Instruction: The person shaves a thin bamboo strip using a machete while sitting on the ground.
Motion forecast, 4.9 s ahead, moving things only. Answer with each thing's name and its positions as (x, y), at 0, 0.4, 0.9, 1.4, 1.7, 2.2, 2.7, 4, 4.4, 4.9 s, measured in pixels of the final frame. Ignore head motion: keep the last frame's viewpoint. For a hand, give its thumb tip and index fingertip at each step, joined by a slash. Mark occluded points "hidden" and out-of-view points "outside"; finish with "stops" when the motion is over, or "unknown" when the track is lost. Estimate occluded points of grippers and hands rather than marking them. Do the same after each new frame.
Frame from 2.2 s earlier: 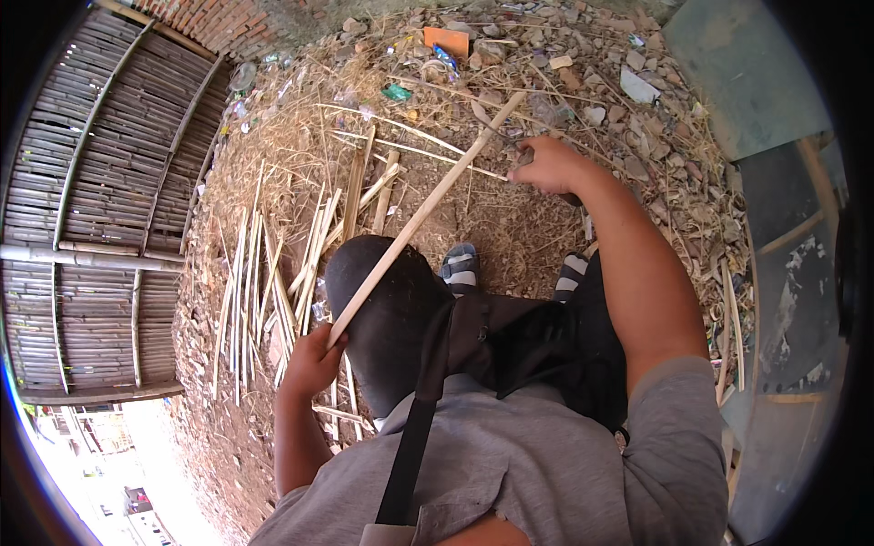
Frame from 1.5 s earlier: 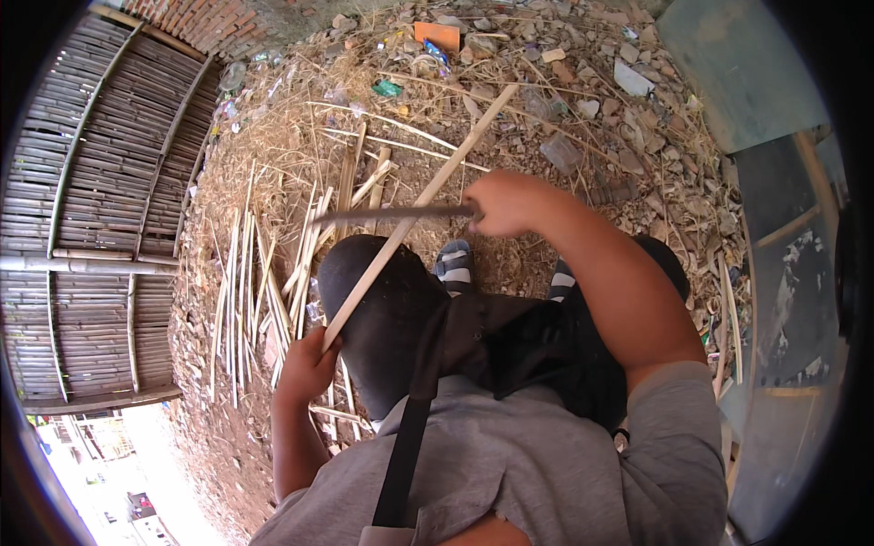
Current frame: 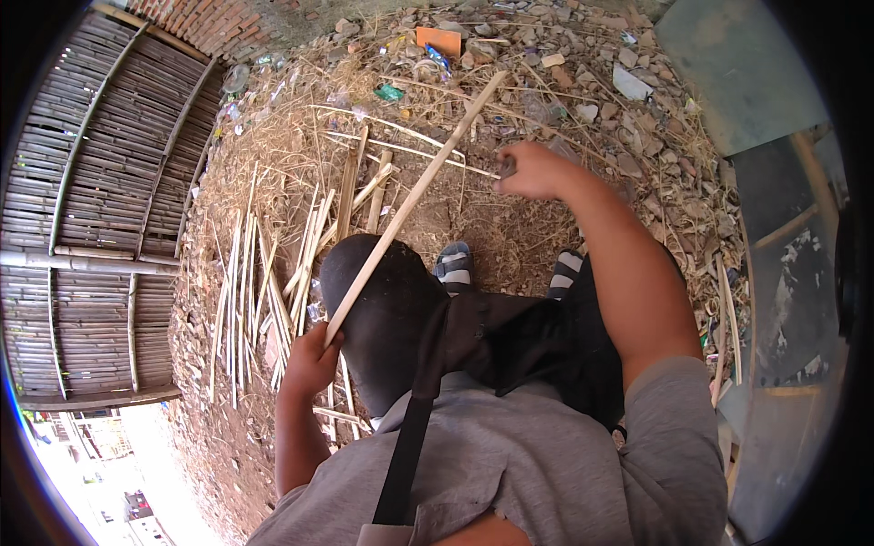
machete: (434, 145) (456, 103) (445, 118) (433, 131) (386, 236) (393, 202) (390, 209) (436, 133) (402, 204) (399, 205)
right hand: (494, 194)/(498, 168) (497, 173)/(507, 160) (492, 183)/(502, 168) (489, 186)/(498, 170) (466, 237)/(468, 216) (467, 224)/(471, 204) (467, 234)/(468, 212) (489, 194)/(498, 173) (481, 218)/(485, 200) (474, 227)/(478, 205)

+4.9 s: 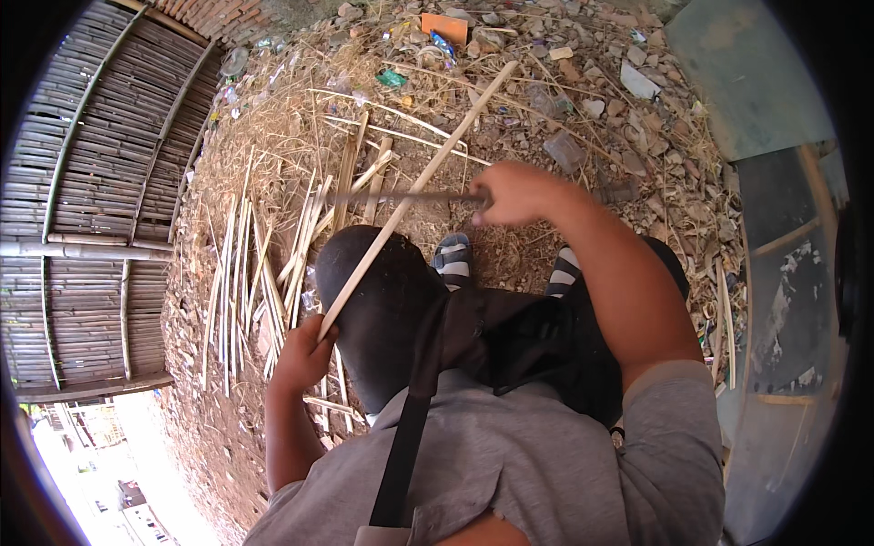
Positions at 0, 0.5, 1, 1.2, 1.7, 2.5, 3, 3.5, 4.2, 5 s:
machete: (400, 195) (419, 168) (425, 156) (424, 156) (406, 182) (459, 109) (438, 133) (438, 119) (383, 238) (436, 138)
right hand: (478, 220)/(482, 197) (484, 210)/(490, 189) (490, 210)/(493, 192) (487, 207)/(487, 184) (478, 221)/(479, 195) (501, 183)/(506, 162) (490, 195)/(496, 180) (494, 181)/(500, 166) (472, 238)/(469, 212) (496, 189)/(502, 167)

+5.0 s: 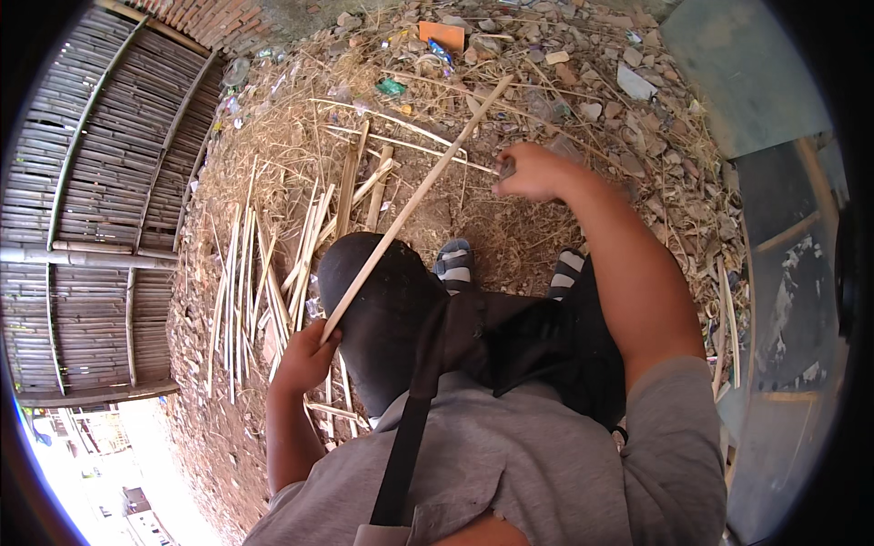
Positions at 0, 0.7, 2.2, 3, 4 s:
machete: (434, 145) (406, 207) (447, 129) (406, 202) (417, 145)
left hand: (337, 332)/(334, 337) (337, 333)/(330, 341) (334, 332)/(327, 338) (334, 341)/(331, 348) (342, 348)/(331, 357)
right hand: (493, 194)/(499, 172) (485, 220)/(482, 197) (495, 189)/(500, 170) (485, 214)/(487, 196) (483, 187)/(491, 169)

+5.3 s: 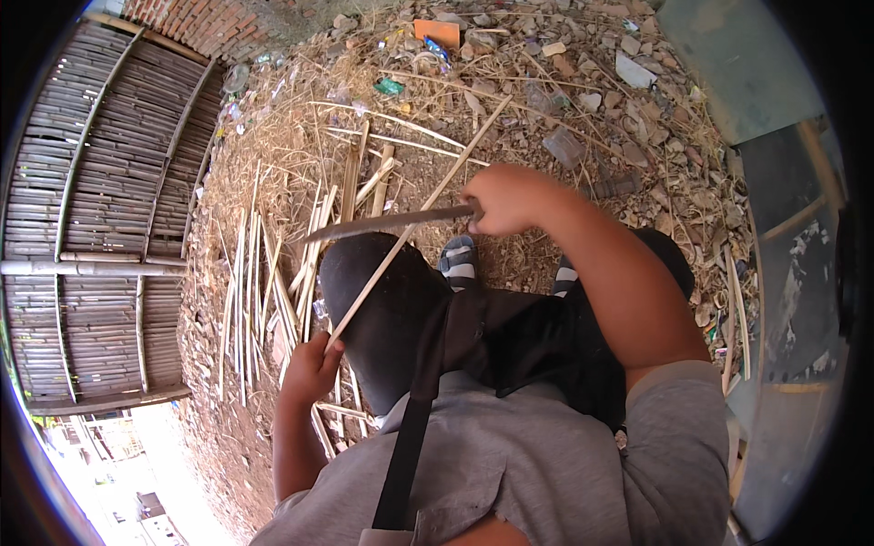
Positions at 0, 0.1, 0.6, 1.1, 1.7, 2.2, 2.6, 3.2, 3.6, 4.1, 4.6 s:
thin bamboo strip: (414, 221) (408, 208) (401, 205) (405, 211) (413, 211) (414, 218) (413, 217) (414, 213) (419, 213) (417, 209) (417, 206)
machete: (389, 220) (426, 147) (432, 122) (410, 150) (423, 174) (431, 140) (459, 125) (392, 212) (399, 200) (466, 111) (467, 86)
right hand: (483, 220)/(484, 193) (495, 204)/(498, 180) (497, 177)/(503, 162) (490, 196)/(491, 175) (492, 210)/(493, 188) (504, 186)/(508, 163) (505, 180)/(510, 159) (492, 206)/(492, 183) (496, 206)/(499, 179) (509, 172)/(516, 151) (517, 157)/(524, 141)

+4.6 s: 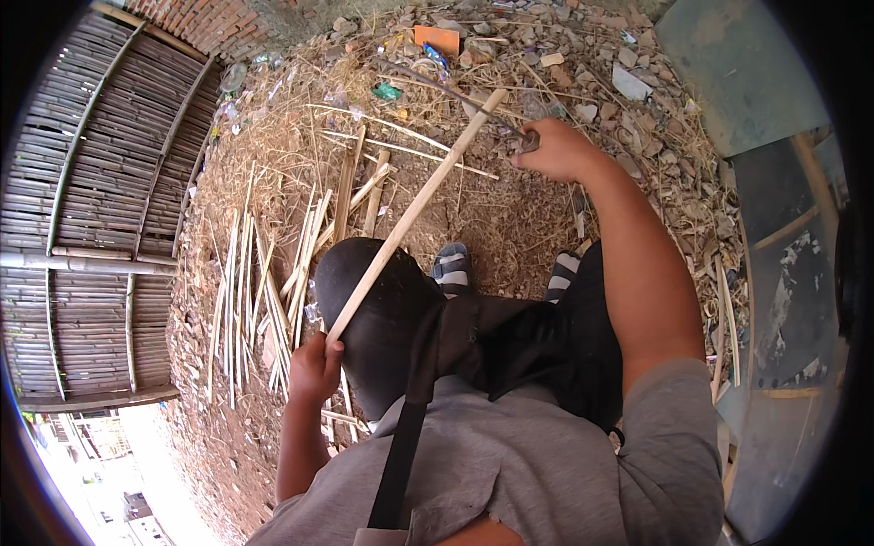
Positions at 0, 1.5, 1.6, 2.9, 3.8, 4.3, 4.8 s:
machete: (462, 97) (421, 148) (405, 163) (407, 180) (436, 133) (430, 135) (395, 179)
right hand: (510, 168)/(517, 151) (491, 188)/(493, 175) (484, 203)/(485, 186) (488, 206)/(485, 182) (496, 197)/(501, 184) (496, 193)/(498, 174) (489, 202)/(487, 176)

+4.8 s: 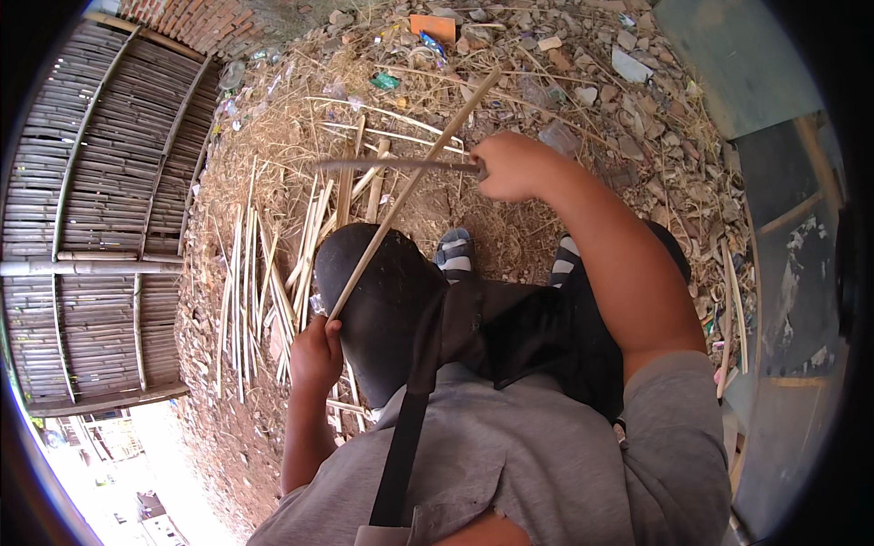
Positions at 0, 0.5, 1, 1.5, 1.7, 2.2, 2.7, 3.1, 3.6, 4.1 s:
machete: (397, 162) (399, 191) (420, 144) (429, 117) (394, 177) (391, 181) (415, 157) (440, 118) (422, 122) (400, 152)
right hand: (492, 184)/(491, 158) (496, 190)/(487, 161) (497, 186)/(492, 169) (499, 177)/(494, 162) (484, 199)/(480, 176) (486, 198)/(484, 170) (488, 192)/(486, 170) (504, 177)/(503, 157) (507, 169)/(504, 152) (500, 169)/(494, 159)

